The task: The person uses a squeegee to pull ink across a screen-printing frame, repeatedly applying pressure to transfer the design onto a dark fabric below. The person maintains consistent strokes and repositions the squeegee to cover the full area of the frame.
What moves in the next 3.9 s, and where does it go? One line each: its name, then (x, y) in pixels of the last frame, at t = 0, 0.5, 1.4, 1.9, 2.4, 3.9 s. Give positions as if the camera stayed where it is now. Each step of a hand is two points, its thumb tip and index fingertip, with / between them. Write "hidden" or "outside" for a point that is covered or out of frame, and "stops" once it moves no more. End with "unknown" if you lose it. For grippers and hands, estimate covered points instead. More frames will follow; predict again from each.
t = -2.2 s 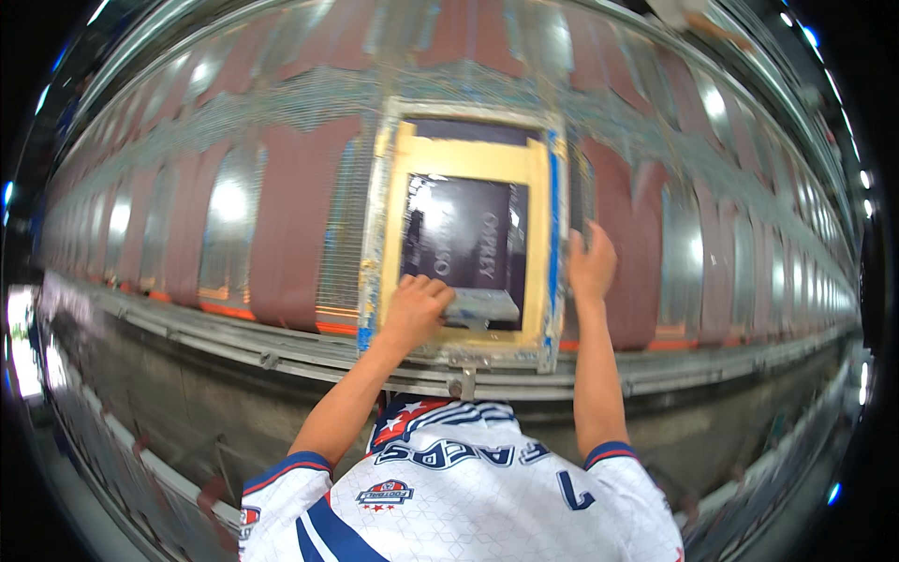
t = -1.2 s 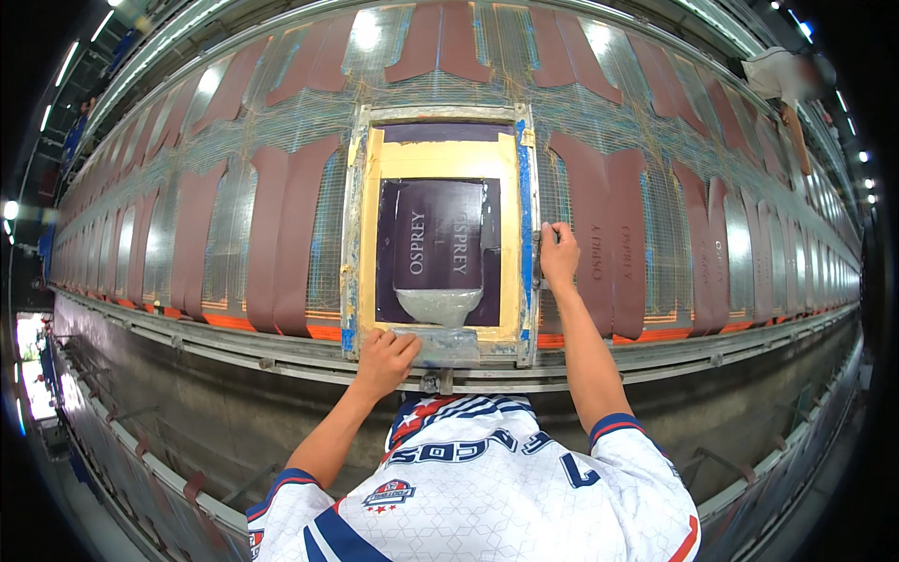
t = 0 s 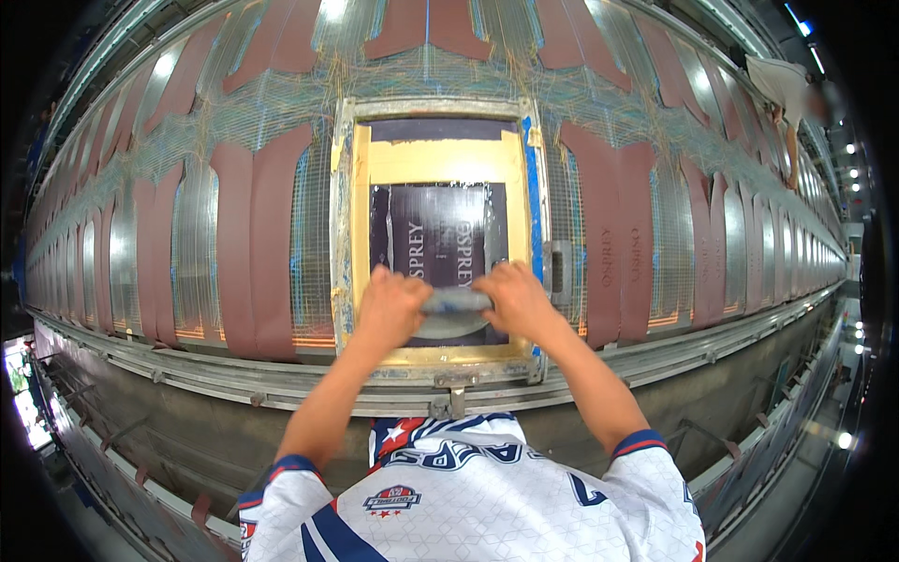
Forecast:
screen-printing frame with yellow tape: (440, 239) (440, 239) (304, 249) (276, 250) (255, 248) (271, 253)
gray squeegee: (452, 301) (454, 286) (301, 326) (272, 351) (256, 209) (269, 324)
left hand: (421, 311)/(426, 295) (421, 295)/(427, 282) (283, 340)/(283, 320) (253, 360)/(258, 342) (244, 221)/(242, 209) (253, 335)/(255, 319)
right hand: (486, 309)/(477, 286) (482, 293)/(477, 274) (414, 230)/(423, 235) (364, 232)/(376, 237) (264, 218)/(277, 197) (342, 233)/(362, 228)

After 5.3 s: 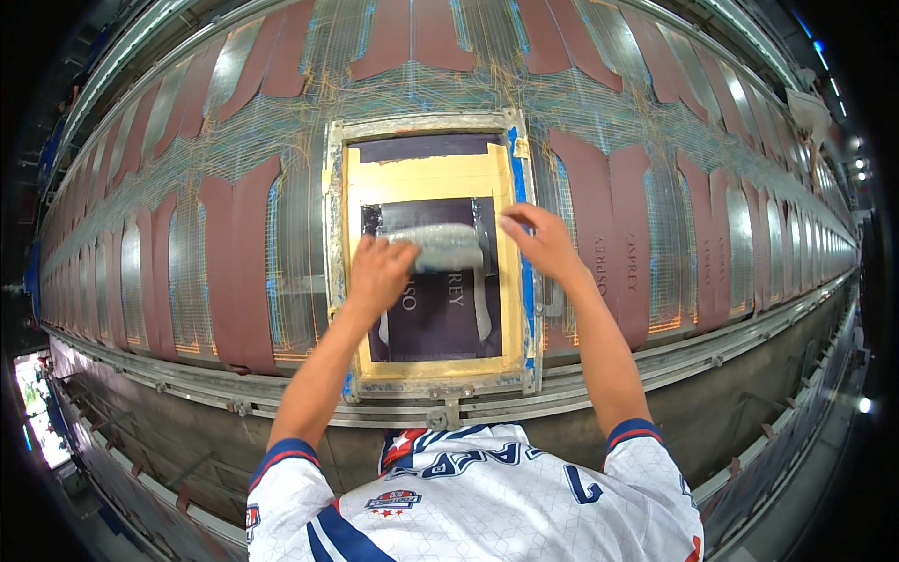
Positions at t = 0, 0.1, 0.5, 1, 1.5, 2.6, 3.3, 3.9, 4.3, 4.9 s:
screen-printing frame with yellow tape: (431, 256) (431, 256) (431, 256) (431, 256) (431, 256) (440, 250) (404, 250) (397, 258) stops
gray squeegee: (433, 250) (434, 232) (438, 259) (436, 199) (443, 337) (443, 326) (397, 337) (394, 209) (405, 344) (403, 224)
left hand: (403, 267)/(416, 251) (407, 252)/(412, 231) (411, 270)/(419, 253) (419, 211)/(412, 200) (416, 349)/(424, 332) (414, 344)/(427, 327) (376, 352)/(381, 336) (377, 220)/(373, 208) (380, 357)/(388, 339) (387, 244)/(383, 231)
right hand: (502, 227)/(507, 219) (471, 232)/(478, 214) (466, 269)/(461, 249) (456, 210)/(464, 198) (463, 336)/(466, 315) (553, 236)/(559, 244) (501, 242)/(503, 247) (411, 220)/(423, 208) (433, 354)/(425, 331) (423, 243)/(427, 229)

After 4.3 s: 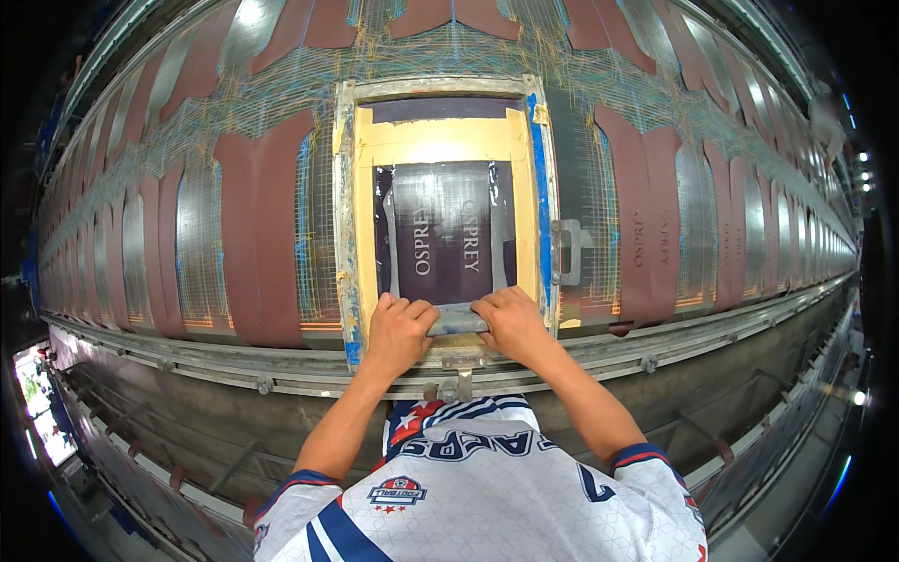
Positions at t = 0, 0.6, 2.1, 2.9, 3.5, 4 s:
screen-printing frame with yellow tape: (445, 225) (445, 225) (284, 238) stops
gray squeegee: (454, 320) (447, 189) (272, 350) (266, 218) (264, 183) (273, 317)
left hand: (427, 337)/(437, 316) (430, 211)/(425, 197) (259, 362)/(262, 349) (254, 232)/(254, 219) (252, 195)/(249, 185) (259, 322)/(258, 306)
right hand: (484, 330)/(476, 306) (469, 209)/(473, 194) (367, 214)/(378, 217) (283, 225)/(284, 214) (279, 190)/(288, 175) (289, 321)/(284, 300)

